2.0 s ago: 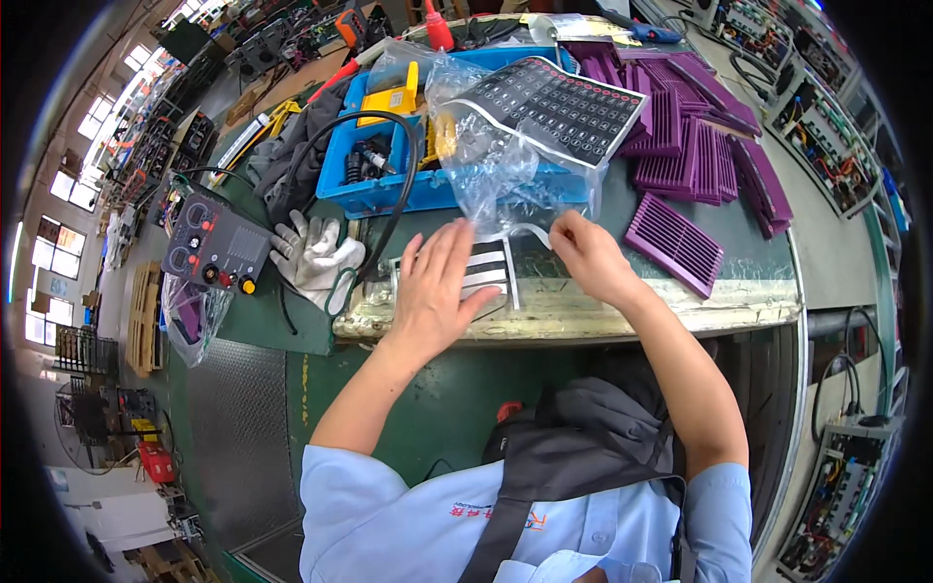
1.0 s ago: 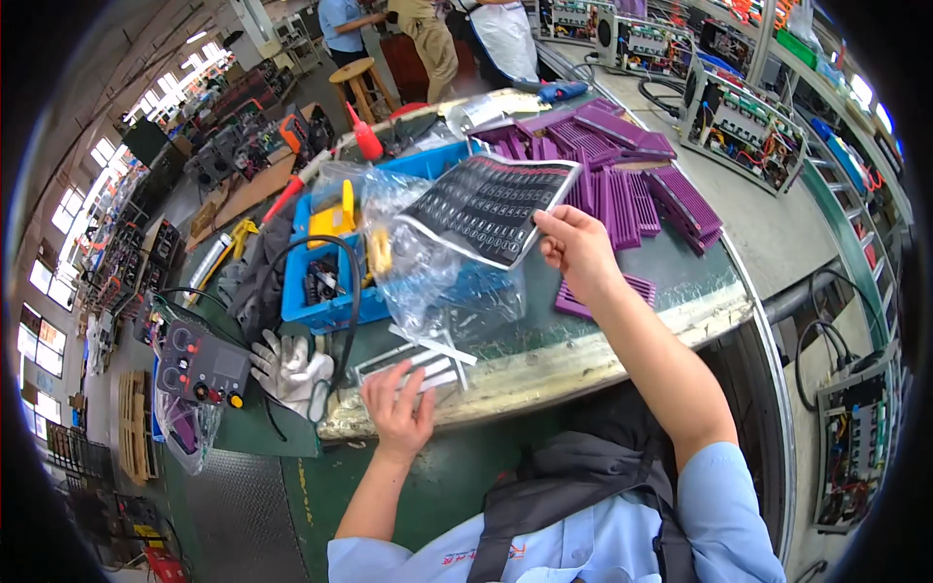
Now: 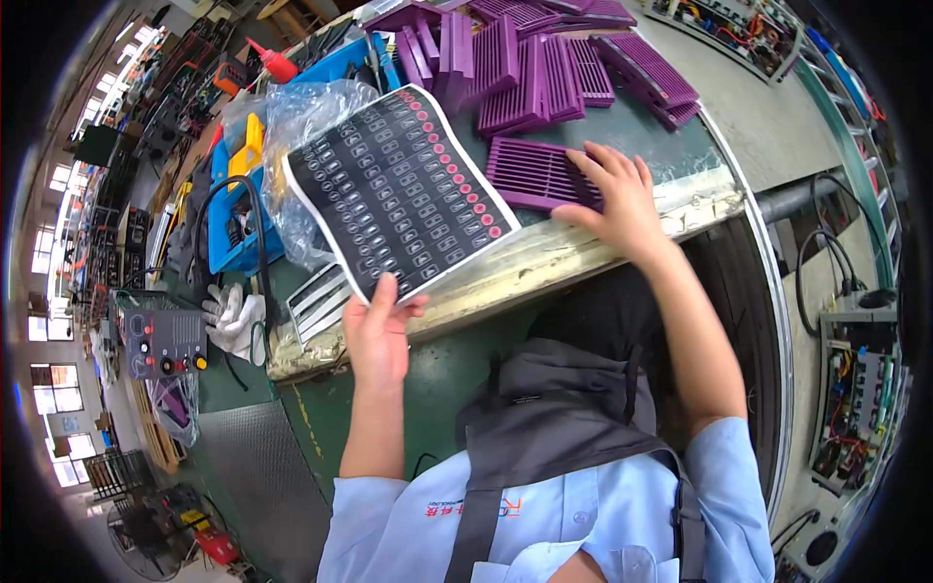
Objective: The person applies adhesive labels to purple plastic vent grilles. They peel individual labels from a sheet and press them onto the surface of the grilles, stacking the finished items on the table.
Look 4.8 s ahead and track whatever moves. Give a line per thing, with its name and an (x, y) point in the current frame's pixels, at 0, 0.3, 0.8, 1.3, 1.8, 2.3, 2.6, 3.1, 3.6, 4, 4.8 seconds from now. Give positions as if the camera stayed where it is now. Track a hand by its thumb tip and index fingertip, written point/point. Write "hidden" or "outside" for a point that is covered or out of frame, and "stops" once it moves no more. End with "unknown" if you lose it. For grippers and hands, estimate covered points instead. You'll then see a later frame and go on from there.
black label sheet: (399, 192) (413, 200) (442, 203) (443, 197) (451, 205) (444, 203) (439, 199) (434, 206) (432, 207) (454, 211) (361, 128)
black label strip with red dot: hidden hidden hidden hidden hidden hidden hidden hidden hidden (510, 289) (281, 322)
left hand: (382, 280)/(391, 271) (391, 281)/(413, 275) (421, 307)/(433, 307) (437, 308)/(451, 309) (379, 306)/(373, 296) (519, 288)/(520, 256) (514, 288)/(512, 257) (487, 271)/(486, 262) (186, 327)/(193, 298) (565, 320)/(564, 303) (302, 324)/(281, 317)
right hand: (556, 215)/(569, 152) (536, 229)/(544, 171) (476, 295)/(460, 271) (460, 311)/(452, 277) (550, 249)/(543, 238) (538, 266)/(532, 259) (531, 264)/(525, 257) (519, 272)/(518, 257) (519, 258)/(526, 231) (575, 307)/(557, 291) (458, 49)/(455, 49)

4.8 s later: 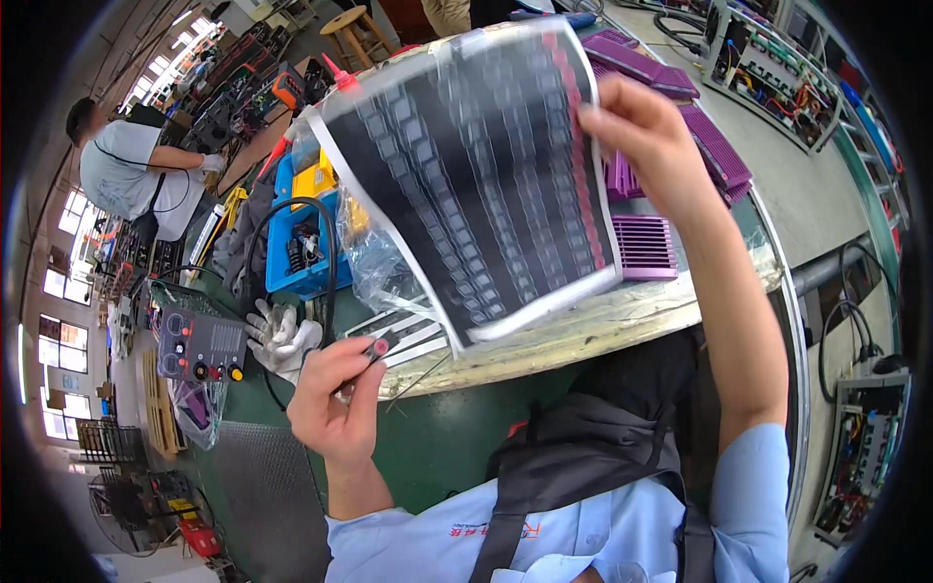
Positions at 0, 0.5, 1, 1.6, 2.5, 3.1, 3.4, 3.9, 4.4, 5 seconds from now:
black label sheet: (474, 182) (394, 159) stops
purple vent grille: (639, 246) (639, 246) (639, 246) (639, 246) (623, 239) (617, 243) stops
black label strip with red dot: (362, 360) (574, 300) (644, 273) (647, 279) (647, 279) (616, 280) stops
left hand: (381, 363)/(365, 356) (567, 310)/(573, 300) (638, 284)/(649, 273) (635, 291)/(652, 277) (640, 292)/(656, 277) (578, 291)/(599, 275) (572, 301)/(597, 284) (577, 300)/(598, 282) (577, 299)/(598, 279) (565, 300)/(583, 280)
right hand: (573, 120)/(568, 119) (658, 265)/(655, 203) (663, 291)/(671, 233) (668, 294)/(677, 265) (666, 290)/(670, 275) (670, 287)/(673, 275) (671, 287)/(673, 275) (671, 288)/(674, 277) (671, 289)/(674, 272) (624, 285)/(629, 281)

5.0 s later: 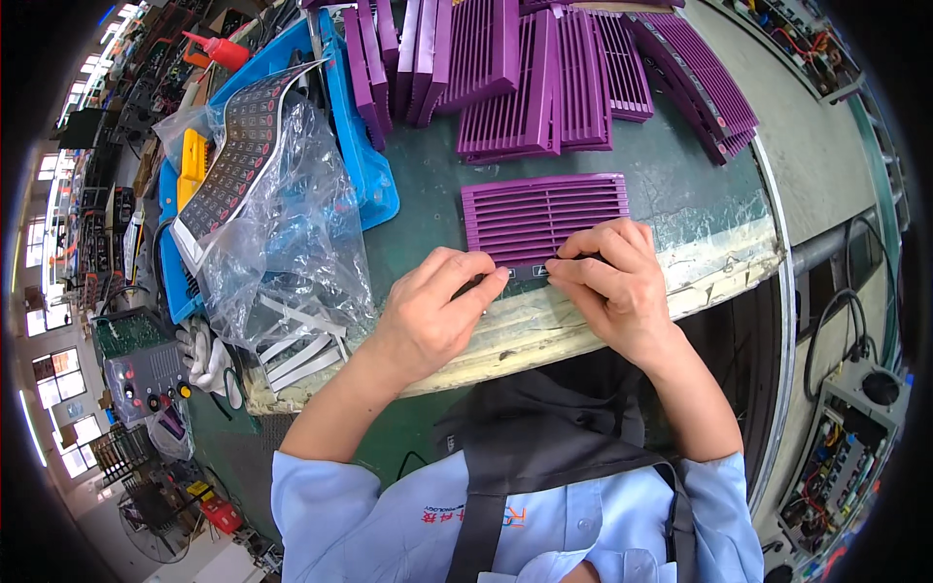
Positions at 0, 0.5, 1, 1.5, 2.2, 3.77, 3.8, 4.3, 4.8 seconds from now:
purple vent grille: (545, 223) (545, 221) (562, 220) (737, 215) (748, 229) stops
purple vent grille: (510, 99) (510, 99) (510, 99) (510, 99) (540, 84) (573, 166) (568, 166) (570, 175) (555, 187)
black label strip with red dot: (542, 271) (524, 275) (567, 262) (714, 230) hidden hidden hidden hidden hidden
left hand: (478, 297)/(499, 274) (490, 326)/(496, 272) (489, 325)/(492, 277) (473, 350)/(473, 323) (547, 156)/(532, 132) (211, 436)/(202, 432) (197, 452)/(190, 449) (210, 494)/(198, 498) (89, 318)/(82, 293)
right hand: (562, 276)/(567, 274) (540, 301)/(531, 266) (588, 274)/(591, 176) (724, 252)/(780, 222) (579, 149)/(576, 135) (590, 163)/(590, 128) (588, 160)/(588, 128) (588, 169)/(586, 140) (586, 175)/(584, 147)

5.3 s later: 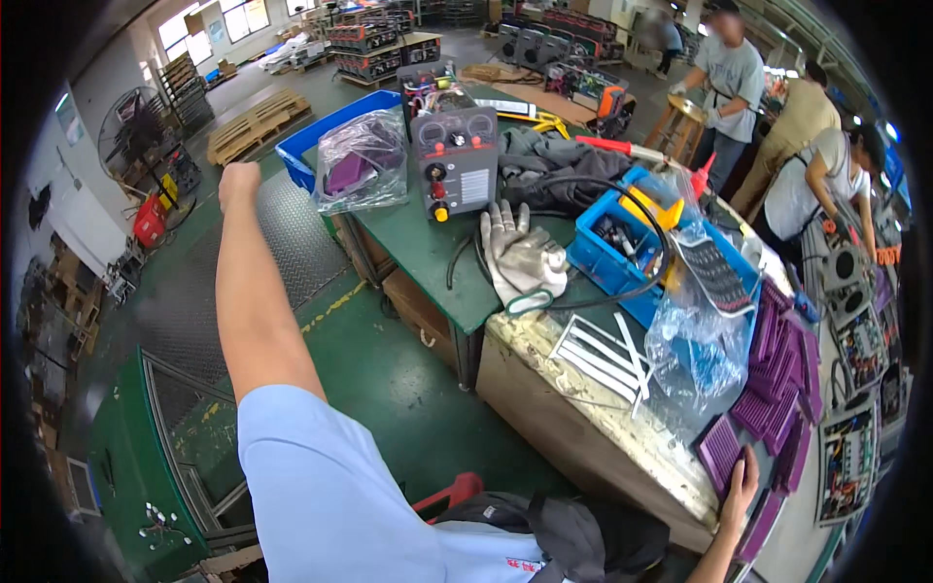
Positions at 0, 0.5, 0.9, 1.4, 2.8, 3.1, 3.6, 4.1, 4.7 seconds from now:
black label sheet: (711, 265) (711, 265) (711, 265) (705, 337) (716, 333) (709, 329) (708, 318) (718, 300) (718, 300)
black label strip with red dot: hidden hidden hidden hidden (696, 380) (694, 377) (685, 248) (700, 482) (723, 482)
left hand: (251, 161)/(243, 164) (717, 242)/(720, 230) (682, 297)/(697, 266) (668, 396)/(695, 395) (705, 397)/(718, 386) (704, 395)/(714, 384) (670, 204)/(670, 210) (693, 471)/(712, 470) (715, 490)/(726, 485)
right hand: (737, 465)/(750, 447) (706, 490)/(749, 457) (704, 493)/(752, 460) (701, 454)/(698, 437) (717, 400)/(709, 396) (711, 399)/(703, 397) (718, 386)/(715, 391) (707, 489)/(692, 475) (715, 515)/(731, 504)

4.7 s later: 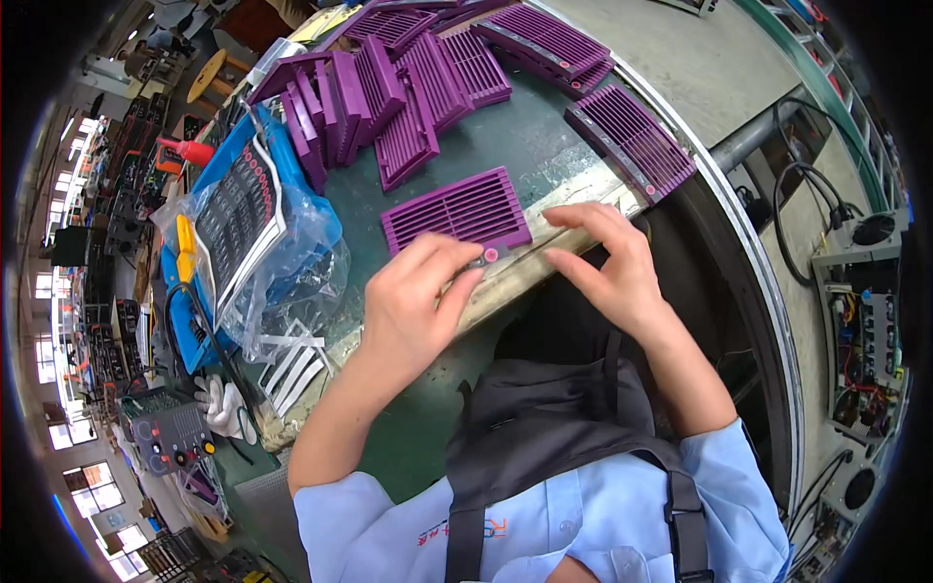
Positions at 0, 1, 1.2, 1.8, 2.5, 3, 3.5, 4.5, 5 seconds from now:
black label strip with red dot: (472, 262) (501, 252) (502, 252) (503, 253) (498, 256) (470, 261) (473, 267) (459, 268) (455, 270)
left hand: (479, 281)/(481, 258) (499, 266)/(506, 240) (499, 266)/(506, 240) (501, 266)/(506, 240) (501, 266)/(508, 238) (437, 278)/(444, 256) (439, 278)/(439, 244) (395, 272)/(388, 239) (420, 282)/(402, 294)
right hand: (545, 265)/(545, 227) (539, 257)/(539, 225) (539, 255)/(539, 228) (537, 255)/(536, 230) (532, 254)/(532, 237) (537, 250)/(536, 234) (539, 251)/(538, 235) (490, 283)/(467, 261) (475, 296)/(451, 259)

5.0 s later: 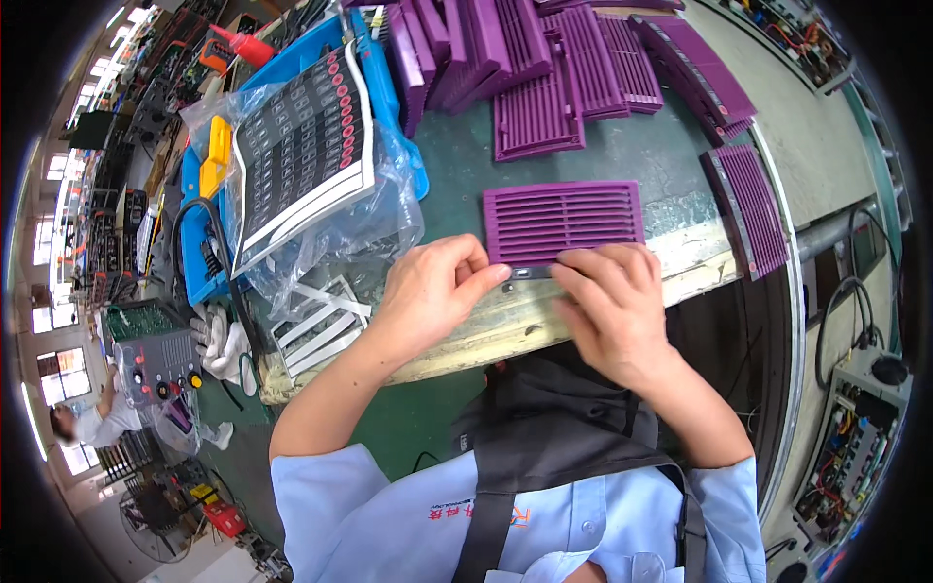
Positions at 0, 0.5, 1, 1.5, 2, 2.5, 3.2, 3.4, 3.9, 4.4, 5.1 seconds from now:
black label sheet: (299, 153) (299, 153) (299, 153) (299, 153) (299, 153) (299, 153) (362, 200) (365, 197) (355, 187) (353, 199) (319, 147)
purple vent grille: (564, 229) (596, 241) (724, 184) (737, 206) stops
purple vent grille: (538, 105) (538, 105) (532, 86) (533, 212) (564, 290) (559, 255) stops
black label strip with red dot: (545, 273) (581, 279) (699, 199) (717, 218) stops
black label strip with red dot: hidden hidden hidden hidden hidden hidden (368, 286) (375, 285) (370, 275) (375, 264) (133, 287)
left hand: (500, 272)/(474, 277) (517, 266)/(504, 263) (549, 138)/(539, 101) (426, 180)/(449, 153) (590, 215)/(594, 194) (384, 198)/(367, 140) (424, 303)/(421, 269) (420, 293)/(423, 265) (410, 272)/(413, 256) (365, 244)/(382, 241) (97, 314)/(98, 310)
right hand: (561, 309)/(555, 265) (612, 292)/(634, 196) (716, 226)/(752, 179) (655, 240)/(654, 172) (586, 350)/(654, 225) (584, 311)/(596, 248) (448, 300)/(436, 289) (440, 298)/(432, 294) (438, 276)/(422, 267) (431, 274)/(414, 274) (360, 230)/(423, 240)

